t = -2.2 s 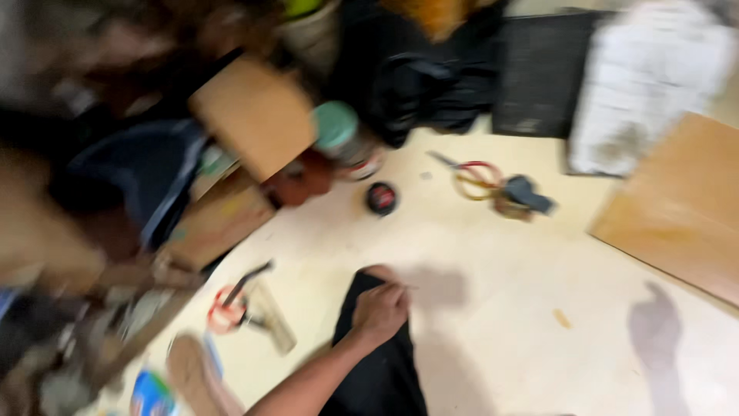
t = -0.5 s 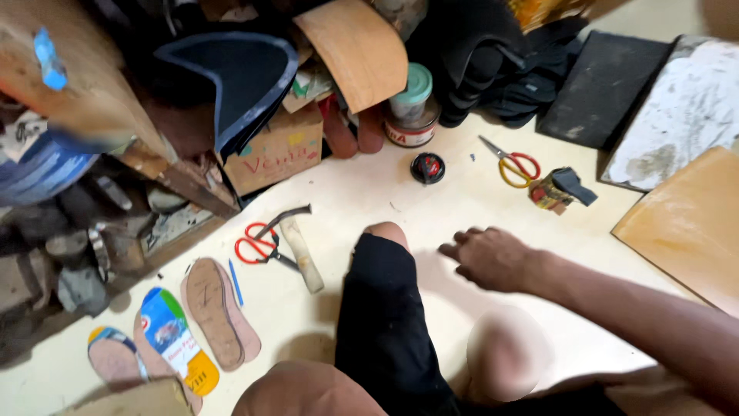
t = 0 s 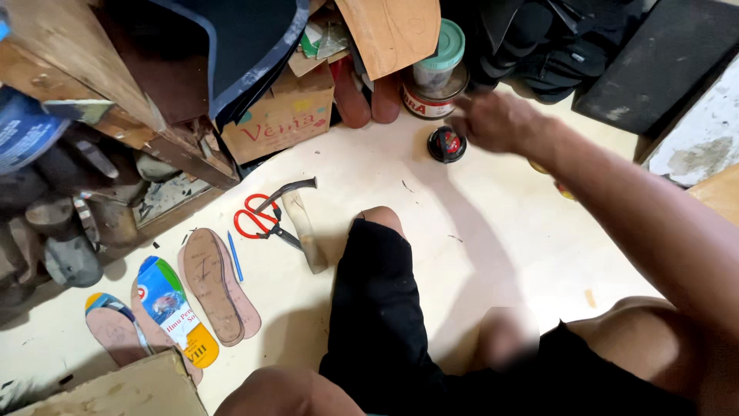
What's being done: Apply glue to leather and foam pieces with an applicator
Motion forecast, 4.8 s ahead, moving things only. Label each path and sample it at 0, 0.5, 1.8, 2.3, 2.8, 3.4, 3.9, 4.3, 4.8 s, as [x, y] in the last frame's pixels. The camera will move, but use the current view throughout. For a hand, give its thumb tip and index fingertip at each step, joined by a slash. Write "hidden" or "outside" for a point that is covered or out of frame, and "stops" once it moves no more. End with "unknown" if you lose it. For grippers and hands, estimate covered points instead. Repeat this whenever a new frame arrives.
small tan leather piece: [390, 29] [390, 29] outside [515, 97] [520, 243] [597, 304] outside [634, 318] [625, 320]
black foam piece: hidden hidden outside outside [506, 137] [500, 214] [584, 292] [536, 299] [538, 305]
right hand: [446, 117]/[457, 104] [430, 9]/[456, 7] outside [606, 130]/[589, 122] [594, 232]/[630, 161] [655, 274]/[657, 281] outside [715, 357]/[713, 354] [689, 350]/[689, 350]

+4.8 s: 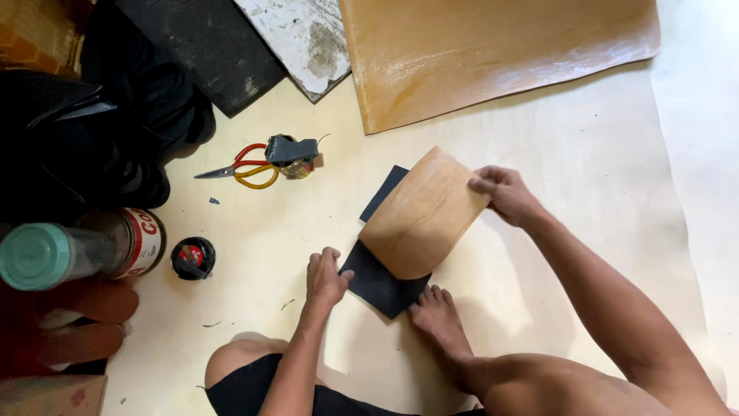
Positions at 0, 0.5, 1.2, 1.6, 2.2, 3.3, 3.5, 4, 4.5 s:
small tan leather piece: [423, 214] [410, 204] [384, 217] [372, 231] [372, 231] [375, 222] [372, 224] [363, 230] [366, 224]
black foam piece: [379, 275] [367, 245] [341, 270] stops
dark flat glue applicator: [292, 149] [292, 149] [292, 149] [292, 149] [314, 139] [302, 117] [287, 131] [290, 146] [277, 124]
left hand: [353, 274]/[337, 258] [338, 250]/[322, 236] [351, 267]/[337, 255] [308, 193]/[261, 181] [312, 158]/[278, 145] [350, 269]/[331, 258] [352, 268]/[343, 261] [334, 261]/[313, 249] [297, 161]/[263, 140]
right hand: [469, 181]/[471, 178] [392, 257]/[385, 255] [433, 186]/[428, 176] [370, 175]/[355, 140] [312, 144]/[300, 135] [291, 118]/[307, 127] [279, 131]/[283, 129] [284, 146]/[281, 143] [267, 128]/[267, 122]

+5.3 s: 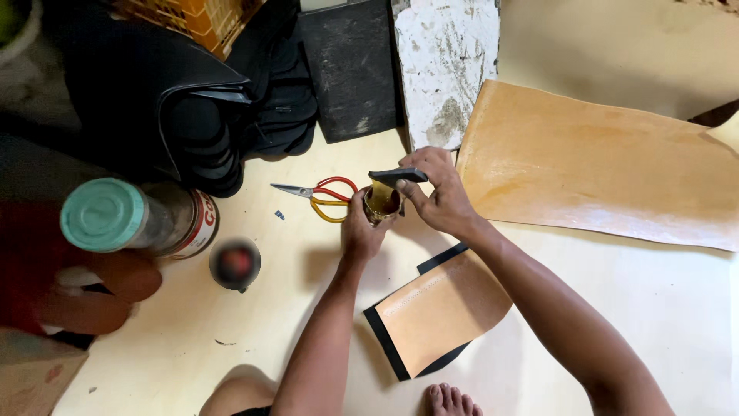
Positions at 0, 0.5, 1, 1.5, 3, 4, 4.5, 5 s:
dark flat glue applicator: [397, 176] [408, 195] [413, 192] [548, 282] [469, 270] [455, 281] [424, 308] [388, 323]
left hand: [395, 217]/[369, 189] [395, 220]/[371, 189] [394, 220]/[373, 188] [381, 244]/[353, 217] [411, 358]/[398, 367] [409, 364]/[399, 371] [410, 361]/[399, 368] [404, 363]/[397, 368]
right hand: [399, 179]/[398, 177] [409, 196]/[406, 199] [415, 201]/[420, 204] [549, 280]/[549, 280] [468, 273]/[467, 275] [450, 281]/[452, 283] [422, 309]/[424, 307] [396, 338]/[390, 332]

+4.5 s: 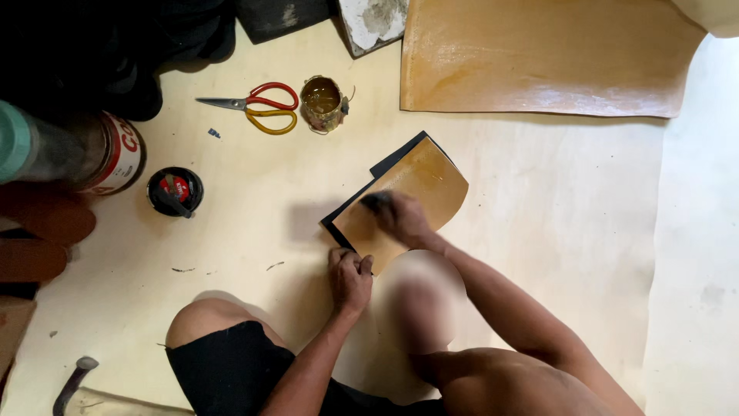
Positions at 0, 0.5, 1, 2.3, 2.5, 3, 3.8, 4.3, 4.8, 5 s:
small tan leather piece: [402, 201] [399, 200] [400, 200] [388, 211] [386, 209] [384, 209] [388, 205] [387, 207] [395, 204] [408, 192]
dark flat glue applicator: [376, 203] [344, 224] [349, 233] [319, 86] [311, 49] [359, 109] [431, 154] [443, 178] [450, 206] [444, 158]
left hand: [370, 256]/[360, 265] [365, 260]/[360, 266] [365, 258]/[360, 266] [365, 258]/[361, 262] [362, 254]/[359, 262] [355, 253]/[350, 256] [354, 254]/[342, 245] [350, 257]/[341, 244] [359, 254]/[346, 239] [378, 242]/[359, 229]
right hand: [374, 204]/[376, 202] [352, 236]/[347, 232] [353, 233]/[351, 231] [322, 89]/[319, 78] [312, 53]/[313, 41] [362, 106]/[371, 110] [436, 153]/[435, 151] [449, 178]/[441, 173] [449, 210]/[443, 201] [446, 161]/[444, 158]

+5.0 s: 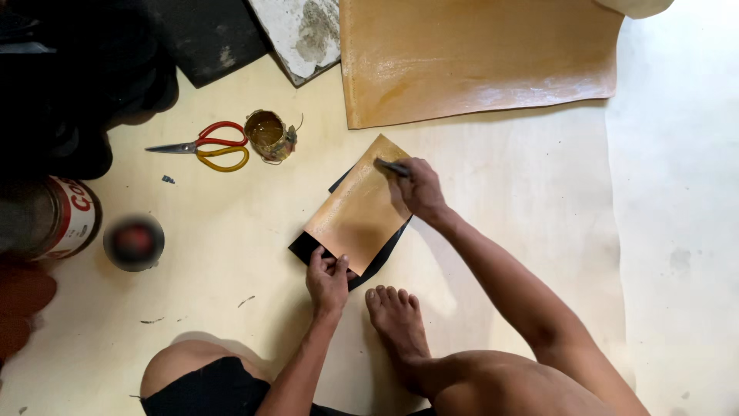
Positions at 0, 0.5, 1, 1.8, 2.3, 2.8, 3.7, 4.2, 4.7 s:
small tan leather piece: [363, 206] [364, 204] [363, 197] [363, 202] [357, 202] [346, 208] [357, 193] stops
dark flat glue applicator: [393, 168] [407, 160] [360, 200] [412, 177] [355, 181] [258, 120] [392, 161] [406, 157] [345, 206]
left hand: [344, 258]/[325, 248] [341, 258]/[316, 242] [363, 281]/[351, 261] [367, 287]/[357, 262] [364, 286]/[352, 261] [339, 276]/[342, 261] [348, 271]/[346, 252] [349, 275]/[346, 256] [345, 271]/[343, 255]
right hand: [395, 170]/[393, 168] [407, 162]/[409, 162] [360, 202]/[358, 200] [417, 185]/[415, 179] [352, 185]/[355, 188] [265, 123]/[258, 115] [398, 163]/[402, 166] [408, 157]/[409, 157] [341, 208]/[345, 208]

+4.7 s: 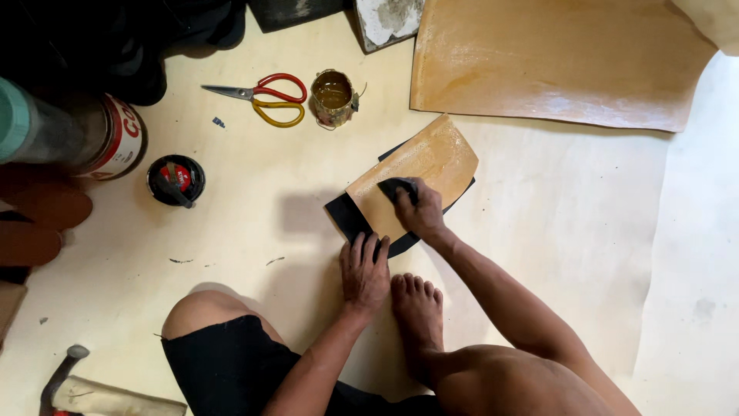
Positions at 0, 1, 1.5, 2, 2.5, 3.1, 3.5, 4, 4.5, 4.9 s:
dark flat glue applicator: [397, 190] [391, 237] [398, 232] [399, 262] [350, 76] [361, 66] [473, 163] [422, 196] [465, 176] [401, 232]
left hand: [384, 254]/[386, 239] [346, 212]/[350, 192] [361, 213]/[352, 192] stops
right hand: [392, 191]/[396, 191] [394, 237]/[388, 235] [404, 239]/[392, 237] [404, 272]/[412, 270] [351, 81]/[352, 76] [362, 75]/[367, 70] [474, 165]/[472, 167] [422, 197]/[420, 189] [466, 177]/[464, 177] [410, 247]/[401, 239]

